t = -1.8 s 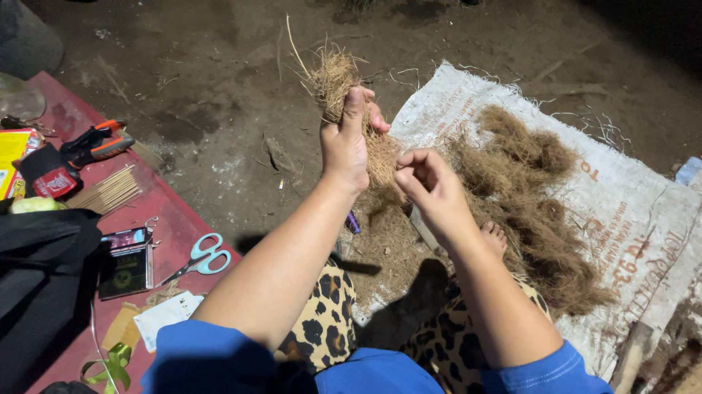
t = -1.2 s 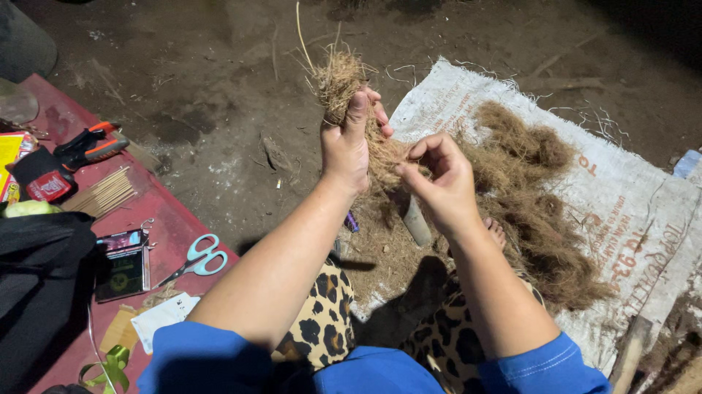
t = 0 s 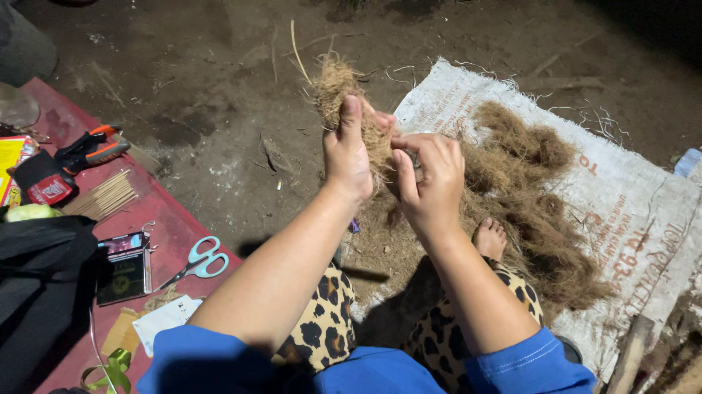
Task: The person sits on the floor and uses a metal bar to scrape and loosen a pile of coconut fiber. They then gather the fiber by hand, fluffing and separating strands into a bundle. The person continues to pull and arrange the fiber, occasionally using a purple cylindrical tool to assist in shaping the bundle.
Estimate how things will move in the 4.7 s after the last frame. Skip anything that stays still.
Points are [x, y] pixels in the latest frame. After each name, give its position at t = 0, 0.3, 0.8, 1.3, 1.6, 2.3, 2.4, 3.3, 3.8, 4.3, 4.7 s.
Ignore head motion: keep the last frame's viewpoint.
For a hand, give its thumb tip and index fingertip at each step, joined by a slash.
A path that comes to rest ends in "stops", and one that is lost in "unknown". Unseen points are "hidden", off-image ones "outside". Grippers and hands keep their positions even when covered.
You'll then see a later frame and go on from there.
wooden stick wrapped in coconut fiber: [377, 148] [377, 148] [383, 152] [392, 159] [394, 168] [374, 149] [375, 149] [388, 155] [389, 150] [380, 155] [384, 157]
left hand: [347, 103]/[370, 117] [344, 103]/[371, 114] [353, 106]/[382, 121] [386, 109]/[401, 133] [373, 113]/[410, 135] [322, 89]/[351, 109] [320, 89]/[349, 108] [358, 104]/[386, 121] [363, 104]/[397, 123] [335, 97]/[367, 112] [341, 94]/[379, 107]
right hand: [396, 155]/[402, 144] [383, 164]/[394, 134] [399, 154]/[401, 135] [423, 145]/[429, 143] [410, 144]/[421, 138] [388, 172]/[393, 168] [387, 175]/[392, 171] [378, 172]/[392, 141] [383, 170]/[393, 145] [374, 178]/[379, 146] [373, 182]/[374, 161]

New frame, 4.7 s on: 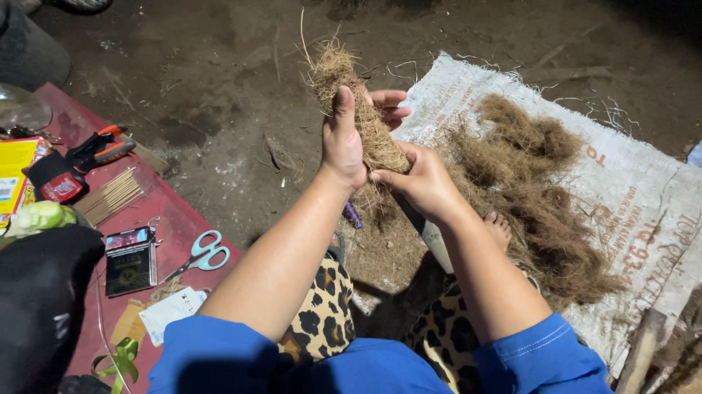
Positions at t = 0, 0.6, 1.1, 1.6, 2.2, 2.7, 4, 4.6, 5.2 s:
wooden stick wrapped in coconut fiber: [383, 153] [376, 161] [353, 130] [344, 128] [318, 117] [318, 123] [399, 192] [397, 187] [376, 165]
purple thread spool: [352, 214] [352, 214] [352, 214] [352, 214] [374, 199] [392, 185] [449, 180] [449, 170] [412, 123]
left hand: [338, 92]/[376, 103] [341, 92]/[372, 115] [340, 72]/[350, 100] [333, 81]/[347, 100] [325, 91]/[334, 108] [328, 80]/[326, 76] [461, 166]/[452, 136] [454, 158]/[453, 135] [414, 107]/[404, 117]
right hand: [373, 179]/[375, 159] [387, 167]/[400, 140] [396, 151]/[400, 140] [397, 233]/[396, 220] [366, 251]/[360, 242] [402, 183]/[405, 173] [546, 122]/[553, 141] [457, 158]/[462, 149] [432, 178]/[414, 189]

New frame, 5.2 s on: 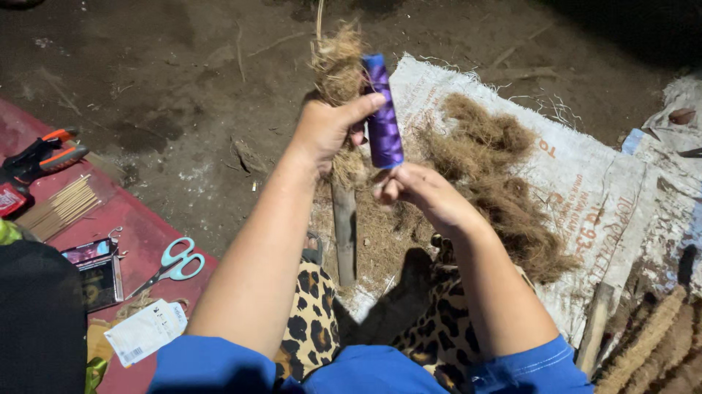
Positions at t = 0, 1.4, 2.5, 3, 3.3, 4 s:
wooden stick wrapped in coconut fiber: [346, 159] [335, 147] [363, 170] [303, 144] [289, 141] [364, 179]
purple thread spool: [382, 114] [388, 183] [345, 217] stops
left hand: [379, 101]/[370, 111] [382, 104]/[371, 96] [402, 118]/[388, 131] [314, 77]/[312, 87] [285, 69]/[287, 82] [424, 158]/[402, 132]
right hand: [400, 168]/[383, 180] [391, 190]/[413, 178] [470, 158]/[467, 155] [586, 147]/[590, 147] [671, 167]/[678, 166] [480, 163]/[483, 161]

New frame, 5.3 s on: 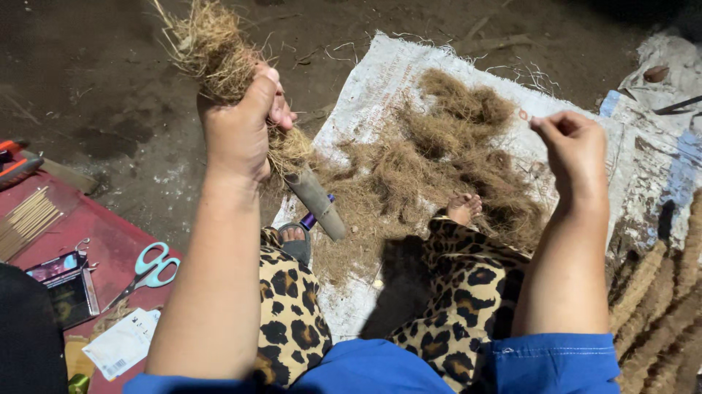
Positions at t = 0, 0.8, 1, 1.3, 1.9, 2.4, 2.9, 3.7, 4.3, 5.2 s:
wooden stick wrapped in coconut fiber: [280, 142] [325, 169] [320, 173] [308, 161] [293, 159] [333, 167] [365, 184] [369, 186] [384, 209] [377, 187]
left hand: [275, 73]/[274, 78] [364, 125]/[359, 129] [358, 126]/[351, 130] [336, 110]/[334, 114] [312, 99]/[310, 101] [374, 121]/[378, 102] [414, 154]/[407, 149] [424, 150]/[414, 149] [444, 190]/[454, 174] [432, 169]/[433, 138]
right hand: [535, 121]/[537, 128] [363, 145]/[367, 141] [412, 130]/[412, 139] [479, 132]/[478, 138] [502, 119]/[501, 123] [574, 81]/[573, 97] [486, 96]/[486, 100] [471, 143]/[478, 142] [412, 183]/[410, 169] [418, 162]/[434, 131]

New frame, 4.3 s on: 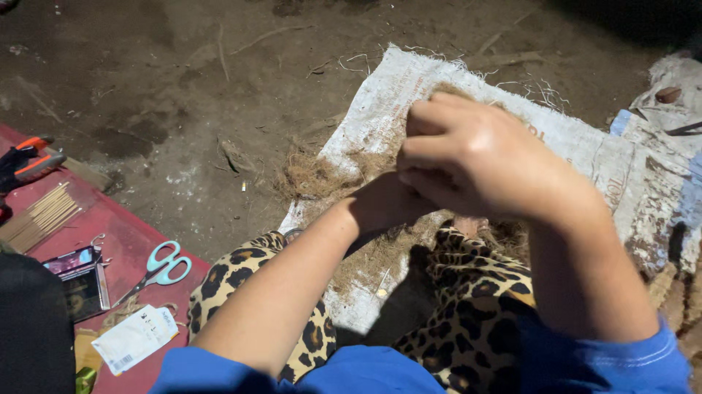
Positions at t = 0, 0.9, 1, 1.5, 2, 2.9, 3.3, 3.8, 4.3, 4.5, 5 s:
wooden stick wrapped in coconut fiber: [389, 213] [384, 191] [384, 191] [384, 200] [386, 206] [387, 196] [385, 200] [379, 189] [369, 184] [373, 187] [400, 188]
left hand: [449, 197]/[460, 182] [438, 176]/[441, 146] [436, 178]/[440, 151] [431, 181]/[437, 168] [401, 130]/[439, 162] [385, 125]/[426, 158] [386, 123]/[427, 171] [372, 101]/[403, 163] [351, 90]/[387, 150] [364, 96]/[396, 156] [420, 138]/[445, 171]
right hand: [416, 185]/[415, 171] [423, 167]/[440, 138] [423, 163]/[436, 136] [438, 138]/[446, 131] [449, 128]/[448, 118] [412, 152]/[424, 118] [411, 158]/[426, 120] [460, 138]/[465, 100] [492, 163]/[512, 167] [516, 136]/[533, 153] [466, 153]/[485, 142]

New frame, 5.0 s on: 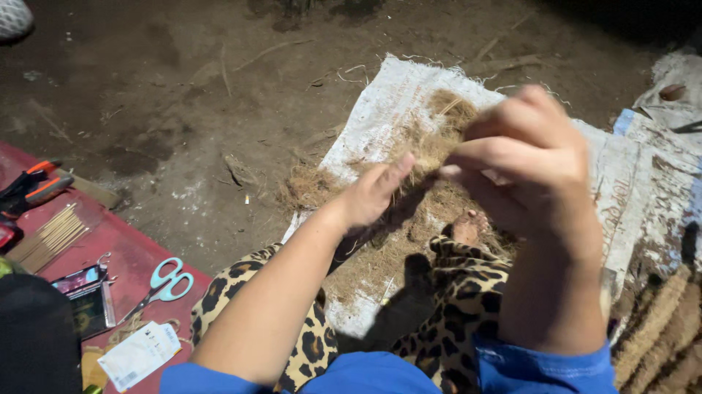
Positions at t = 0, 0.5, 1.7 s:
wooden stick wrapped in coconut fiber: [389, 202] [412, 251] [371, 213]
left hand: [405, 154]/[434, 183] [435, 215]/[426, 240] [351, 131]/[392, 171]
right hand: [444, 169]/[462, 158] [405, 200]/[408, 196] [427, 165]/[456, 186]

